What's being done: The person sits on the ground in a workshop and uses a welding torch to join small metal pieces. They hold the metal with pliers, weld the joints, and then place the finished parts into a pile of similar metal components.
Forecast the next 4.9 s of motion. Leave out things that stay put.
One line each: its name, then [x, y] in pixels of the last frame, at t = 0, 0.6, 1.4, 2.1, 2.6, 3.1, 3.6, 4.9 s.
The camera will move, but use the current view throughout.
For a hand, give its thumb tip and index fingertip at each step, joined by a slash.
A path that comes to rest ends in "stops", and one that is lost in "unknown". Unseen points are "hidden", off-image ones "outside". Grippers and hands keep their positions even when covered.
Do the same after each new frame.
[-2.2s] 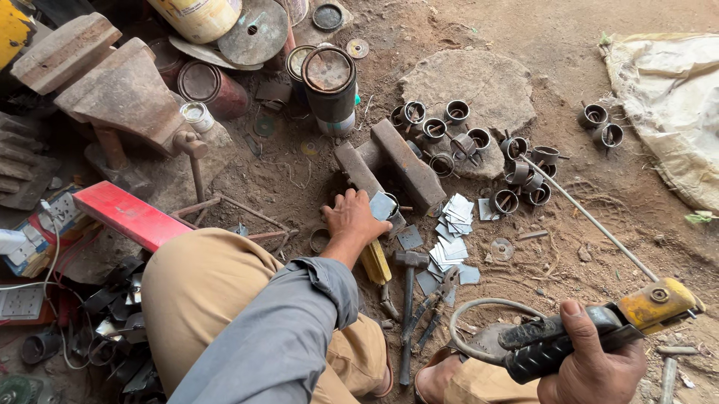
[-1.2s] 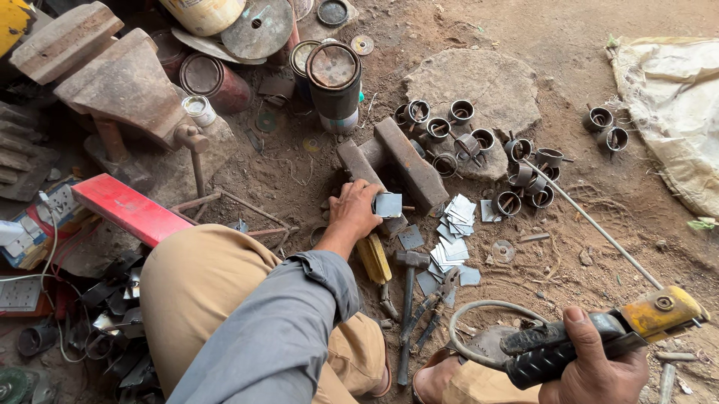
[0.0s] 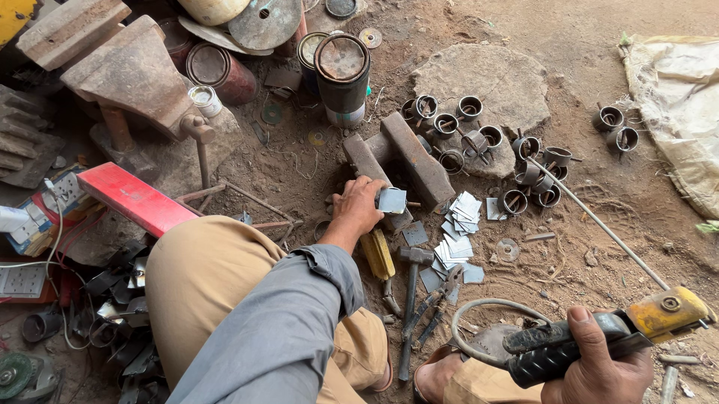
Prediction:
yellow and black welding electrode holder with rod: [624, 328] [623, 328] [623, 327] [624, 326] [626, 327] [624, 328] [642, 336] [709, 360]
metal pliers with dark handles: [442, 299] [442, 299] [442, 299] [442, 299] [442, 299] [442, 299] [442, 299] [474, 285]
left hand: [382, 217]/[385, 186] [382, 219]/[386, 184] [382, 217]/[384, 184] [384, 215]/[385, 182] [382, 217]/[384, 181] [360, 220]/[358, 183] [419, 329]/[414, 312] [486, 297]/[467, 290]
right hand: [578, 314]/[595, 317] [577, 314]/[594, 317] [576, 314]/[596, 320] [577, 313]/[594, 317] [580, 315]/[599, 323] [580, 314]/[596, 322] [597, 321]/[621, 323] [656, 336]/[664, 345]

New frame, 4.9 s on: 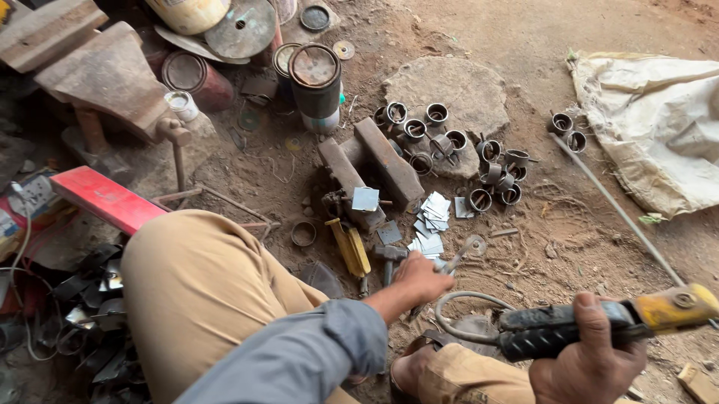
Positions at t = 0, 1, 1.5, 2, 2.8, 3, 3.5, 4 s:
yellow and black welding electrode holder with rod: [630, 316] [477, 299] [469, 295] [469, 306] [471, 307] [471, 307] [476, 307] [470, 306]
metal pliers with dark handles: [440, 273] [340, 208] stops
left hand: [453, 284]/[436, 280] [342, 225]/[327, 216] [339, 225]/[326, 215] [333, 229]/[327, 217] stops
right hand: [588, 299]/[597, 308] [437, 300]/[460, 299] [430, 297]/[453, 298] [431, 311]/[449, 306] [432, 311]/[449, 304] [432, 312]/[450, 305] [437, 311]/[459, 303] [433, 311]/[450, 306]

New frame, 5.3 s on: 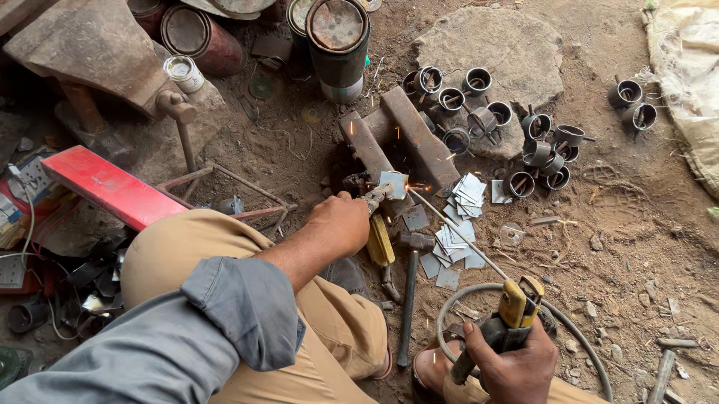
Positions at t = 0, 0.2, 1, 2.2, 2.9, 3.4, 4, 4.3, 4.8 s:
yellow and black welding electrode holder with rod: [515, 324] [527, 325] [514, 322] [516, 325] [513, 324] [534, 330] [509, 309] [490, 298] [492, 297]
right hand: [470, 327]/[491, 321] [481, 322]/[503, 317] [471, 324]/[490, 319] [471, 325]/[491, 320] [469, 326]/[491, 319] [487, 321]/[509, 319] [462, 311]/[489, 307] [448, 303]/[470, 288] [449, 299]/[473, 291]

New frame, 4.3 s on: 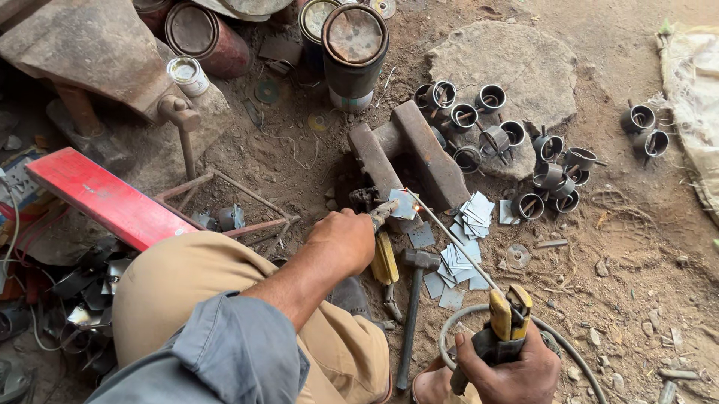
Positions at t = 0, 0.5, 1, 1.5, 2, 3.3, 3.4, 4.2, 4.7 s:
yellow and black welding electrode holder with rod: [506, 336] [507, 334] [506, 334] [504, 333] [509, 333] [535, 347] [534, 346] [535, 349] [513, 335]
left hand: [358, 241]/[359, 231] [357, 238]/[356, 228] [359, 241]/[355, 228] [361, 237]/[359, 224] [363, 232]/[358, 224] [360, 239]/[356, 232] [363, 237]/[360, 230] [371, 233]/[366, 226] [366, 235]/[362, 228]
right hand: [461, 338]/[484, 322] [462, 334]/[487, 326] [461, 335]/[488, 324] [461, 334]/[487, 332] [463, 334]/[489, 328] [484, 343]/[515, 332] [482, 342]/[513, 339] [485, 347]/[514, 343] [470, 339]/[496, 327]

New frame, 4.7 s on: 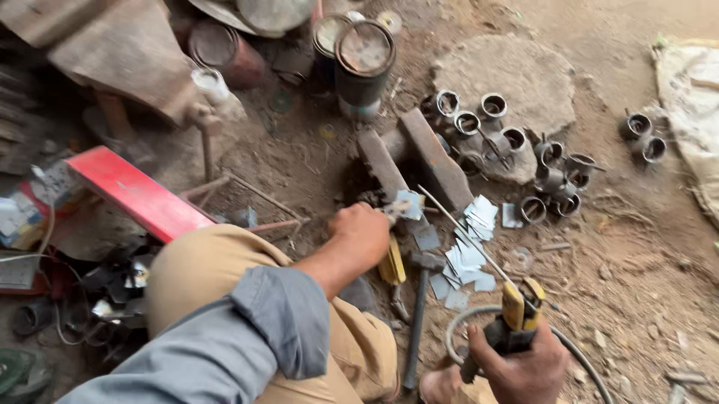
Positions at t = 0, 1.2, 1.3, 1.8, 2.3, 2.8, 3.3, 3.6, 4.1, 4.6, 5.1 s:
yellow and black welding electrode holder with rod: [516, 325] [503, 324] [501, 323] [502, 323] [502, 322] [507, 324] stops

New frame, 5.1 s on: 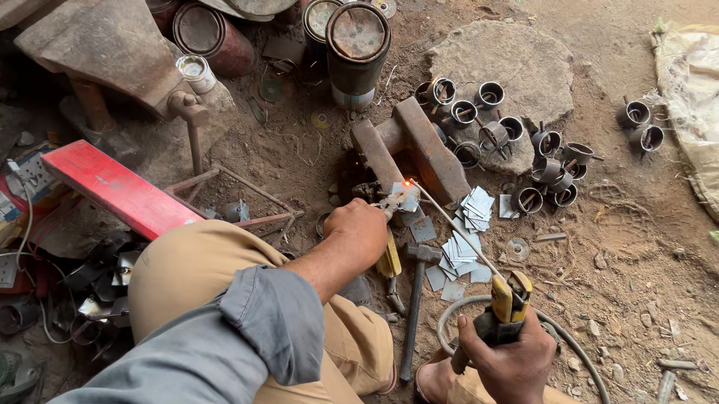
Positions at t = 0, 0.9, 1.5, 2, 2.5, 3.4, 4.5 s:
yellow and black welding electrode holder with rod: [506, 319] [510, 320] [503, 317] [501, 317] [513, 322] [501, 316] [515, 331]
left hand: [372, 230]/[367, 221] [373, 230]/[366, 221] [371, 234]/[364, 221] [372, 235]/[366, 223] [372, 228]/[365, 221] [371, 237]/[364, 222] [359, 236]/[358, 230]
right hand: [467, 318]/[490, 317] [470, 315]/[492, 314] [463, 319]/[489, 315] [459, 318]/[486, 313] [470, 318]/[495, 315] [460, 318]/[484, 312] [472, 332]/[497, 322]

